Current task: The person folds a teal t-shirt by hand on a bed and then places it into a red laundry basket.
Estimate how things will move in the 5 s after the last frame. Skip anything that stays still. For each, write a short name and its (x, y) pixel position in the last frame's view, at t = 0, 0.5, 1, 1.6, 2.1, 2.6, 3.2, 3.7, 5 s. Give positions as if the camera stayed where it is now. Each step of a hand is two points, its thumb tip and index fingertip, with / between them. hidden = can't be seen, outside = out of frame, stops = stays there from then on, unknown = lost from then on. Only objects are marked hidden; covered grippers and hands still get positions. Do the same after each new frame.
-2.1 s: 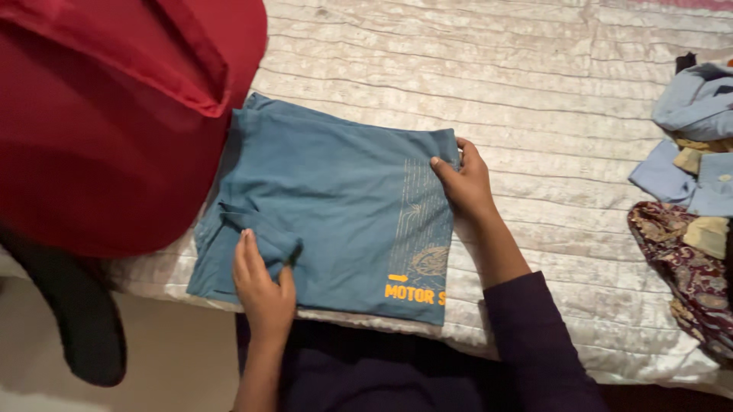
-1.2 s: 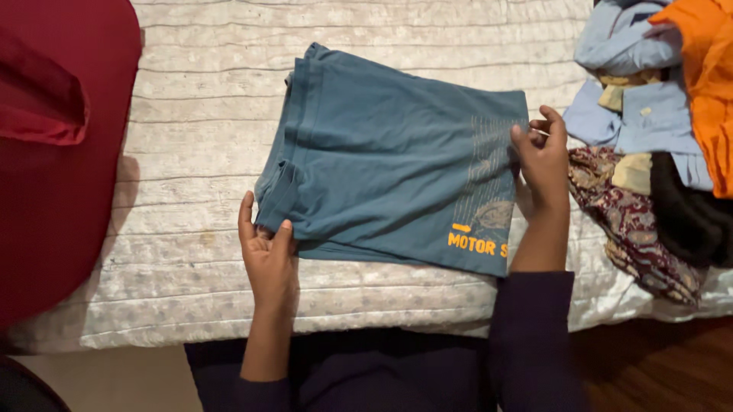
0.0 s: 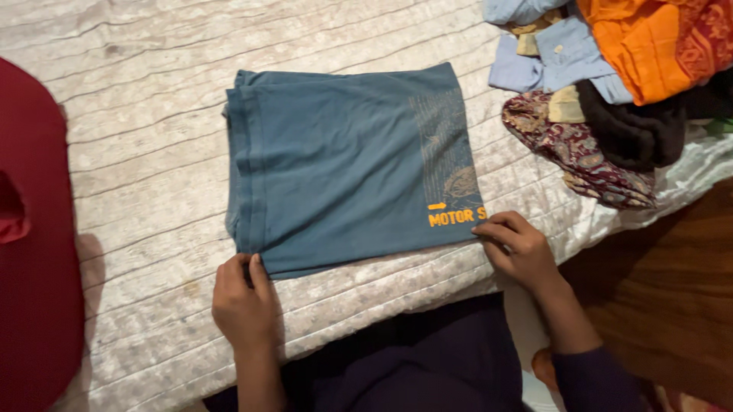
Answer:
teal t-shirt: (353, 166) (349, 174) (346, 179) (344, 177) (353, 172) stops
left hand: (254, 256)/(248, 259) (366, 287)/(353, 256) (374, 291)/(360, 254) (370, 287)/(357, 252) (370, 286)/(359, 252) (371, 288)/(357, 252) (370, 286)/(360, 253) (374, 288)/(361, 253) (473, 265)/(474, 241)
right hand: (485, 241)/(478, 230) (385, 257)/(373, 228) (331, 161)/(319, 142) (252, 103)/(254, 95) (256, 81)/(259, 79) (333, 84)/(336, 80) (332, 72)/(339, 75) (380, 58)/(398, 69) (346, 177)/(325, 142)

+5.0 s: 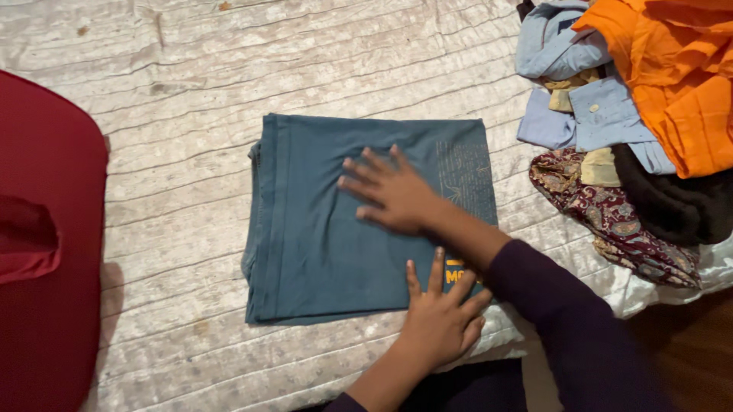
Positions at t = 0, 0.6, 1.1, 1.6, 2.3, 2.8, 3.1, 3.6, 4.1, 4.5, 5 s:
left hand: (479, 322)/(483, 295) (429, 164)/(430, 136) (396, 160)/(393, 130) (308, 159)/(297, 129) (232, 175)/(236, 157) (292, 237)/(279, 204) (345, 269)/(334, 234) (302, 303)/(292, 268) (252, 327)/(248, 315) (252, 322)/(235, 309) (255, 324)/(236, 319)
right hand: (357, 216)/(340, 179) (444, 134)/(444, 114) (429, 153)/(439, 125) (442, 153)/(456, 124) (465, 147)/(470, 126) (380, 230)/(386, 197) (344, 270)/(347, 231) (438, 255)/(436, 221) (476, 303)/(470, 288) (481, 304)/(475, 291) (484, 301)/(482, 295)

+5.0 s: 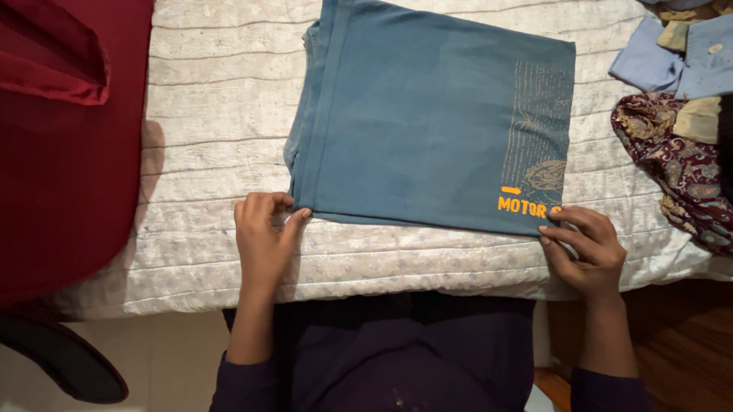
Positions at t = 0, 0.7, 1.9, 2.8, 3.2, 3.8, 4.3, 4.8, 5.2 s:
left hand: (307, 212)/(290, 203) (300, 209)/(288, 206) (326, 209)/(315, 188) (457, 227)/(454, 184) (544, 231)/(550, 205) (539, 249)/(559, 234) (557, 248)/(577, 217) (550, 241)/(570, 212) (535, 223)/(547, 196)
right hand: (544, 234)/(546, 227) (547, 235)/(549, 228) (547, 228)/(549, 221) (567, 173)/(586, 136) (518, 131)/(519, 98) (526, 54)/(536, 21) (396, 98)/(393, 59) (366, 36)/(368, 3) (579, 69)/(567, 52)

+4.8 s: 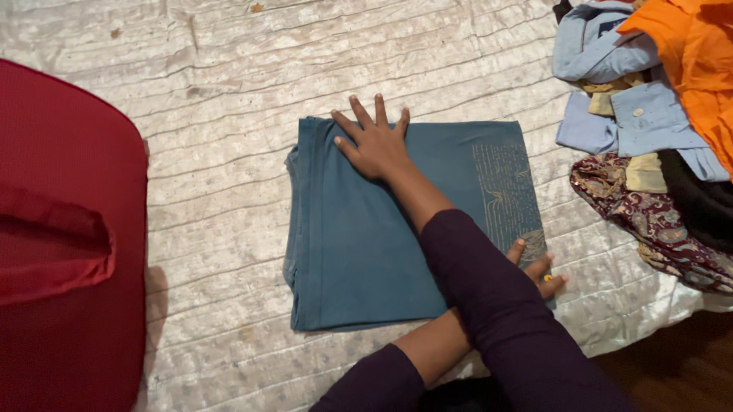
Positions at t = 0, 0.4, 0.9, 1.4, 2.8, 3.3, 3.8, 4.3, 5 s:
teal t-shirt: (407, 223) (417, 220) (382, 220) (362, 238) (378, 274) (367, 270) (367, 266) (373, 257) (373, 257)
left hand: (545, 304)/(557, 272) (528, 292)/(533, 263) (346, 271)/(350, 241) (321, 298)/(319, 276) (373, 379)/(341, 355) (309, 357)/(295, 350) (303, 351)/(297, 343) (408, 347)/(380, 310) (412, 353)/(402, 312)
right hand: (337, 142)/(334, 113) (531, 148)/(517, 132) (596, 194)/(567, 181) (585, 205)/(557, 197) (398, 190)/(399, 175) (343, 164)/(350, 156) (346, 157)/(353, 152) (338, 361)/(304, 321) (408, 140)/(384, 128)

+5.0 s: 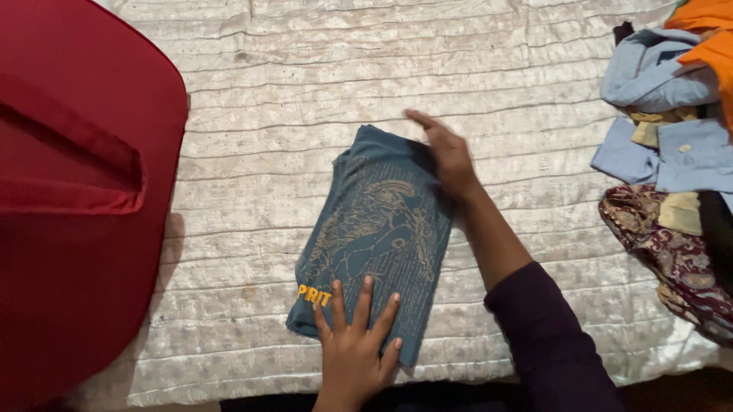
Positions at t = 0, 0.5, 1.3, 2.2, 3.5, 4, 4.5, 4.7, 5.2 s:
teal t-shirt: (372, 240) (372, 240) (477, 127) (390, 246) (400, 236) stops
left hand: (401, 337)/(397, 295) (407, 355)/(416, 317) (353, 376)/(359, 353) (300, 270)/(277, 243) (305, 176)/(310, 157) (299, 184)/(287, 160) (461, 328)/(460, 276) (452, 337)/(456, 286) (505, 307)/(491, 253)
right hand: (432, 128)/(410, 114) (474, 230)/(477, 210) (471, 237)/(444, 212) (499, 277)/(518, 251) (496, 223)/(507, 193) (514, 224)/(525, 199) (454, 231)/(474, 191) (474, 205)/(480, 173) (500, 198)/(511, 178)

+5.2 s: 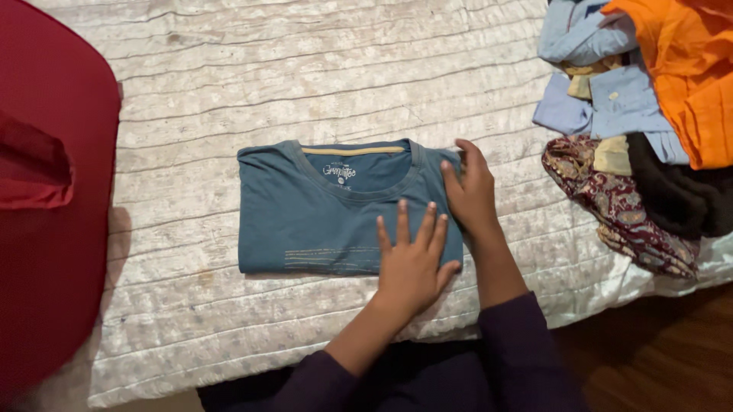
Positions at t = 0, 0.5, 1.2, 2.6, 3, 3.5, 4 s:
teal t-shirt: (349, 209) (360, 211) (358, 220) (357, 232) stops
left hand: (457, 264)/(440, 215) (429, 267)/(419, 223) (256, 268)/(230, 250) (377, 296)/(365, 258) (318, 323)/(294, 283) (332, 245)/(316, 210) (237, 212)/(209, 194)
right hand: (446, 162)/(455, 141) (447, 183)/(444, 169) (456, 221)/(467, 190) (386, 271)/(386, 236) (454, 236)/(462, 201) (396, 206)/(410, 158) (475, 163)/(472, 136)

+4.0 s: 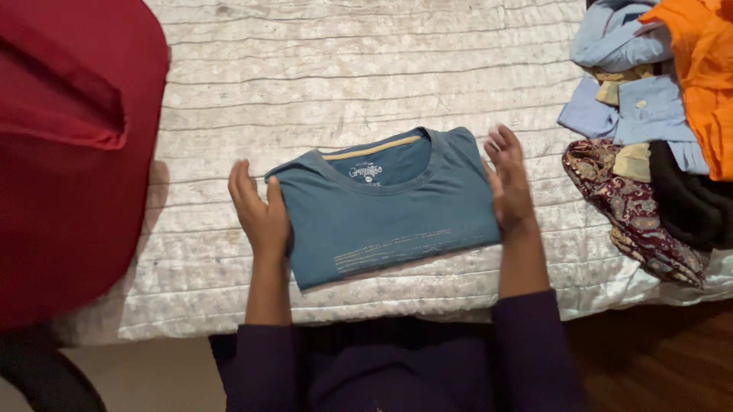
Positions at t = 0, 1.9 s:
teal t-shirt: (384, 208) outside
red laundry basket: (73, 149) (66, 119)
left hand: (271, 179)/(246, 161) outside
right hand: (500, 154)/(499, 130) outside

